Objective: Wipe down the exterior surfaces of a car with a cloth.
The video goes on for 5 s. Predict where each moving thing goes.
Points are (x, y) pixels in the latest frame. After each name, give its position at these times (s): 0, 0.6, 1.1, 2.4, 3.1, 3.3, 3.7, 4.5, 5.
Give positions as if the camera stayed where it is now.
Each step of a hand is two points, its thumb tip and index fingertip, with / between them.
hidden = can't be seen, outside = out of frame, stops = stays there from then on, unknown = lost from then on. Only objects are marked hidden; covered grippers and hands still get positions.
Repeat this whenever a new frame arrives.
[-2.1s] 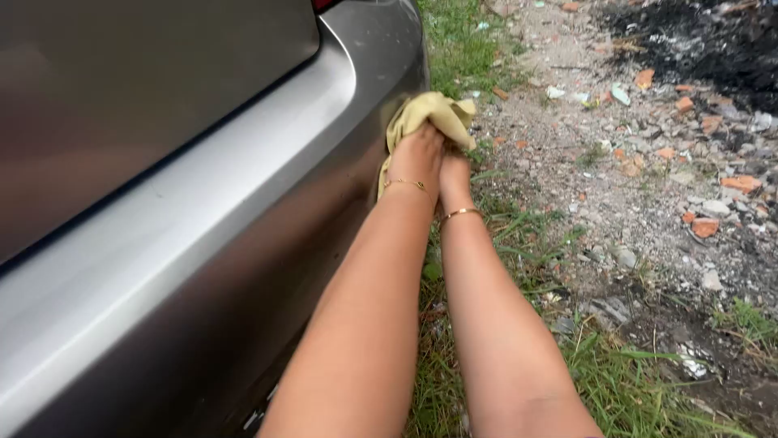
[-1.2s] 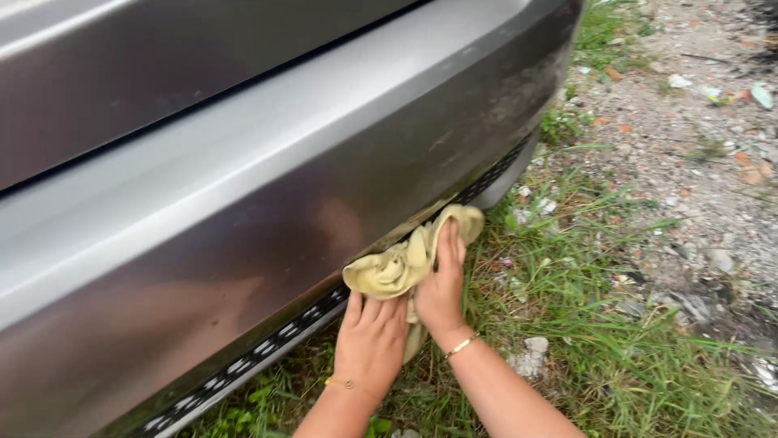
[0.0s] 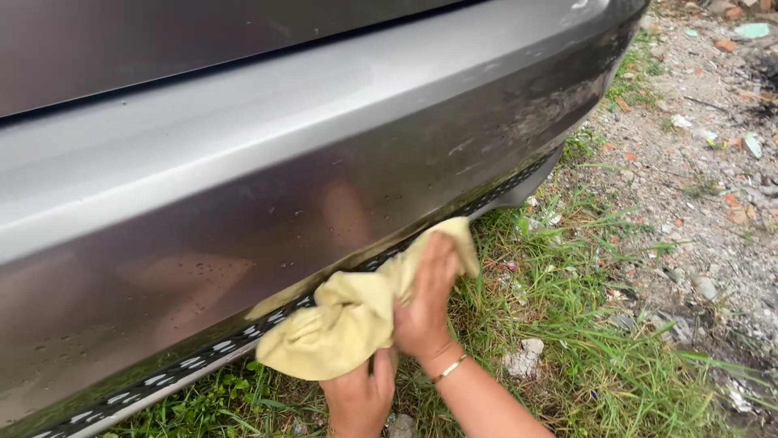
yellow chamois cloth: (359, 307) (142, 297) (96, 229) outside outside (102, 382) (357, 271) hidden hidden
left hand: (376, 337)/(359, 314) (131, 315)/(48, 272) (79, 299)/outside outside outside (178, 369)/(152, 330) (316, 304)/(307, 251) unknown
right hand: (386, 283)/(436, 236) (169, 330)/(196, 237) (29, 210)/(121, 107) unknown

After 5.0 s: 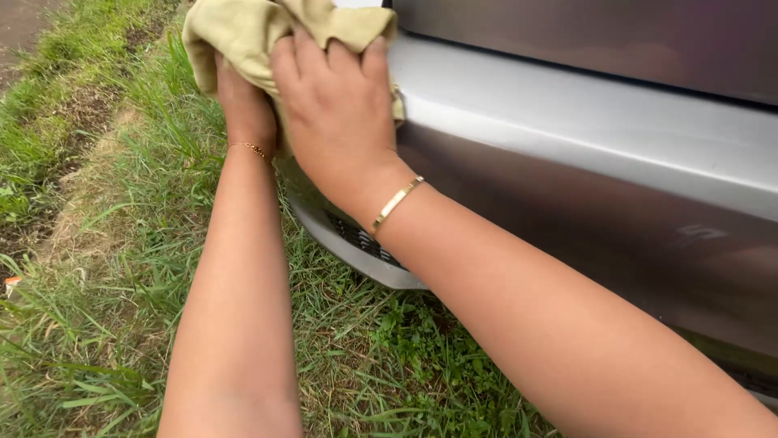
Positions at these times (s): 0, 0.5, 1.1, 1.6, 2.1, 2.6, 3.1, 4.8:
yellow chamois cloth: (267, 49) (328, 233) (507, 324) outside outside outside outside outside
left hand: (238, 39)/(235, 17) (333, 238)/(326, 219) (519, 331)/(500, 305) outside outside outside outside outside
right hand: (301, 86)/(296, 40) (349, 284)/(338, 245) (579, 389)/(562, 349) outside outside outside outside outside

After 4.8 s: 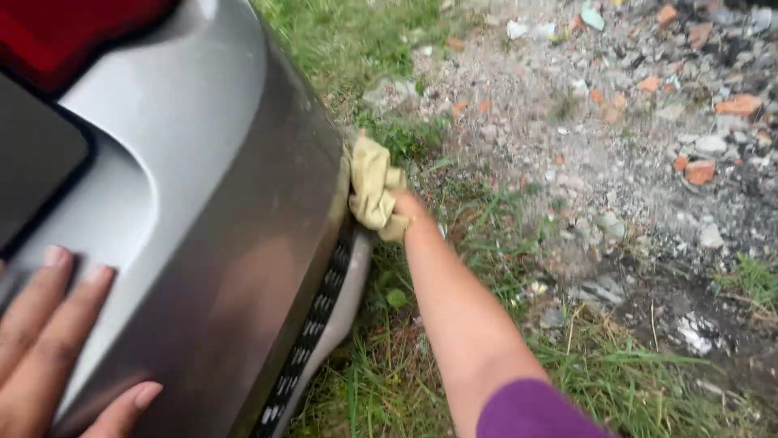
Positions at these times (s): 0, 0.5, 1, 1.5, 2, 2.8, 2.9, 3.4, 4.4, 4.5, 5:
yellow chamois cloth: (374, 189) (325, 387) (325, 354) (351, 307) (336, 314) (325, 375) (353, 339) (332, 404) outside outside outside
left hand: (162, 367)/(95, 278) (136, 412)/(79, 294) (138, 414)/(82, 295) (153, 376)/(94, 283) (166, 369)/(114, 276) (163, 392)/(108, 280) (161, 402)/(104, 285) outside/(135, 369) outside outside outside
right hand: (378, 184)/(368, 184) (340, 353)/(338, 344) (327, 311)/(338, 288) (344, 277)/(340, 266) (339, 314)/(341, 293) (324, 350)/(331, 322) (340, 325)/(339, 306) (329, 374)/(326, 351) outside outside outside

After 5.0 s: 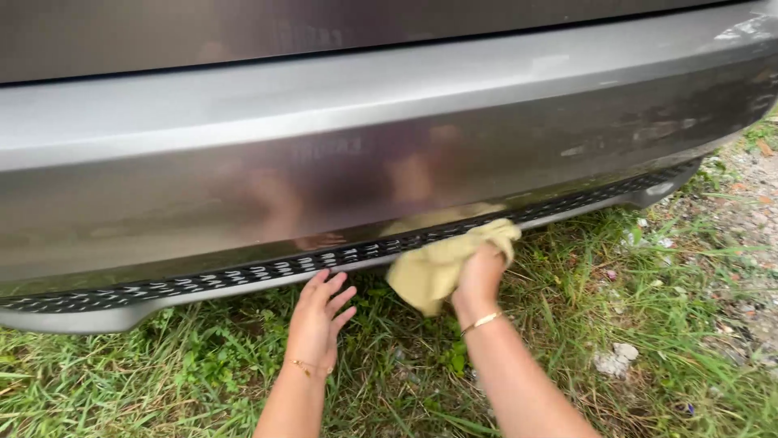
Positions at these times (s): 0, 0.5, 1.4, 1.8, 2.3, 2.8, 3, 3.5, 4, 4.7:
yellow chamois cloth: (447, 262) (409, 274) (312, 300) (414, 253) (160, 314) (370, 292) (454, 265) (357, 278) (368, 275) (357, 272)
left hand: (329, 280)/(326, 268) (331, 270)/(340, 265) (164, 290)/(189, 287) (94, 314)/(126, 308) outside/(11, 341) (216, 279)/(235, 278) (288, 277)/(307, 279) (344, 284)/(320, 280) (357, 290)/(333, 276) (347, 279)/(312, 275)
right hand: (480, 239)/(476, 233) (434, 243)/(427, 240) (348, 258)/(337, 256) (426, 243)/(426, 225) (179, 303)/(171, 286) (388, 250)/(367, 252) (447, 257)/(449, 243) (384, 304)/(394, 274) (381, 305)/(391, 268) (372, 301)/(386, 275)

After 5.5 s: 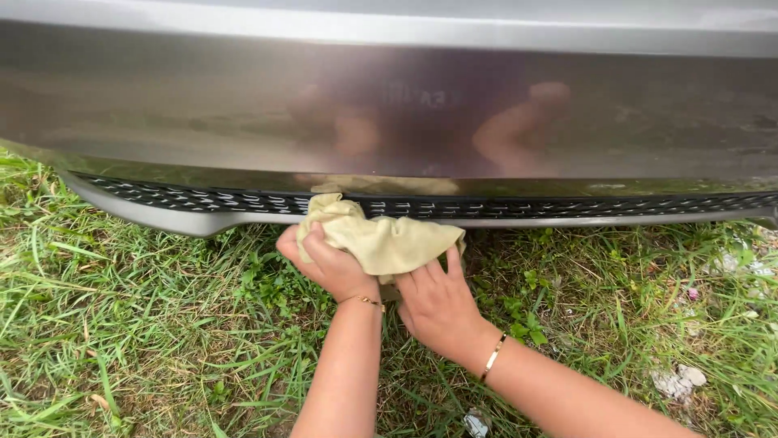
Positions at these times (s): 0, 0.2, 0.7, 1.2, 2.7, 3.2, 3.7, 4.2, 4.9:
yellow chamois cloth: (379, 240) (360, 236) (336, 221) (475, 238) (345, 28) (646, 94) (126, 29) (661, 75) outside
left hand: (313, 225)/(308, 219) (284, 222)/(274, 217) (230, 221)/(252, 203) (435, 233)/(410, 231) outside (565, 80)/(608, 30) (29, 34)/outside (677, 62)/(664, 8) outside
right hand: (404, 288)/(401, 244) (401, 275)/(395, 236) (357, 266)/(356, 233) (466, 254)/(471, 216) (293, 68)/(346, 19) (650, 78)/(699, 25) (52, 62)/(91, 25) (716, 57)/(727, 47) outside

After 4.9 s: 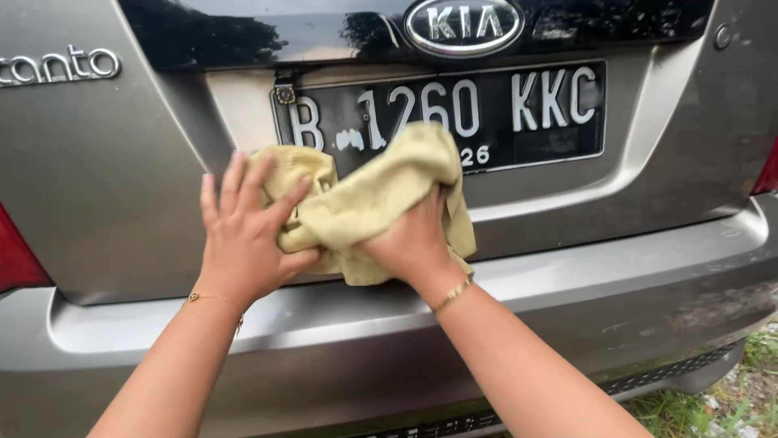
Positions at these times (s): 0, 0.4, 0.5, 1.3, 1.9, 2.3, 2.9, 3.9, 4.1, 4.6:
yellow chamois cloth: (365, 201) (387, 223) (447, 216) (450, 223) (555, 219) (503, 285) (410, 334) (436, 328) (434, 327) (178, 361)
left hand: (317, 239)/(305, 166) (333, 227)/(234, 151) (341, 225)/(244, 147) (384, 200)/(341, 143) (342, 258)/(320, 200) (334, 269)/(309, 215) (249, 280)/(193, 240) (246, 284)/(208, 251) (243, 282)/(207, 250) outside/(10, 330)
right hand: (320, 231)/(381, 155) (386, 227)/(383, 187) (441, 201)/(442, 163) (425, 231)/(426, 203) (529, 219)/(540, 201) (504, 293)/(496, 268) (395, 369)/(396, 326) (409, 314)/(415, 308) (406, 316)/(414, 310) (94, 400)/(83, 386)

